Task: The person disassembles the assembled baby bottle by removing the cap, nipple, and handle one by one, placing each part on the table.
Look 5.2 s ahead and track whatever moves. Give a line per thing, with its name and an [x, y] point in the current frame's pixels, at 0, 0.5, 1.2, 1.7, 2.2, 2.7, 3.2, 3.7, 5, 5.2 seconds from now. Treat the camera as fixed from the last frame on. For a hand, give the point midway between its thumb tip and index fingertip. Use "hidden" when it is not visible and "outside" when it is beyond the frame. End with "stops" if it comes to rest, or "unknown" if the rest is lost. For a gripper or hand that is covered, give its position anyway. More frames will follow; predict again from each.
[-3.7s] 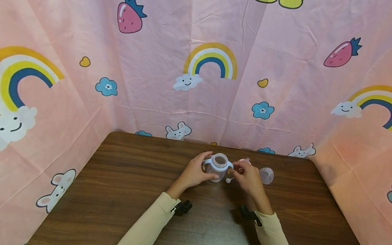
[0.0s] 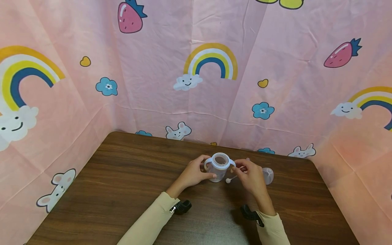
light blue bottle handle ring: [220, 161] [221, 160] [221, 160] [222, 158] [223, 156] [225, 154] [228, 151] stops
right hand: [227, 166] [226, 166] [226, 166] [227, 165] [228, 164] [229, 163] [231, 162] [234, 161] [232, 164] [232, 164]

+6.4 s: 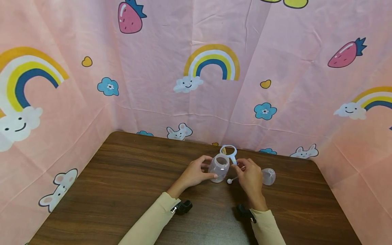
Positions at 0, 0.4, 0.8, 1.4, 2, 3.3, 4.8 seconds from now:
light blue bottle handle ring: [228, 152] [227, 152] [226, 153] [225, 153] [224, 153] [221, 153] [217, 152]
right hand: [228, 163] [227, 164] [226, 166] [224, 167] stops

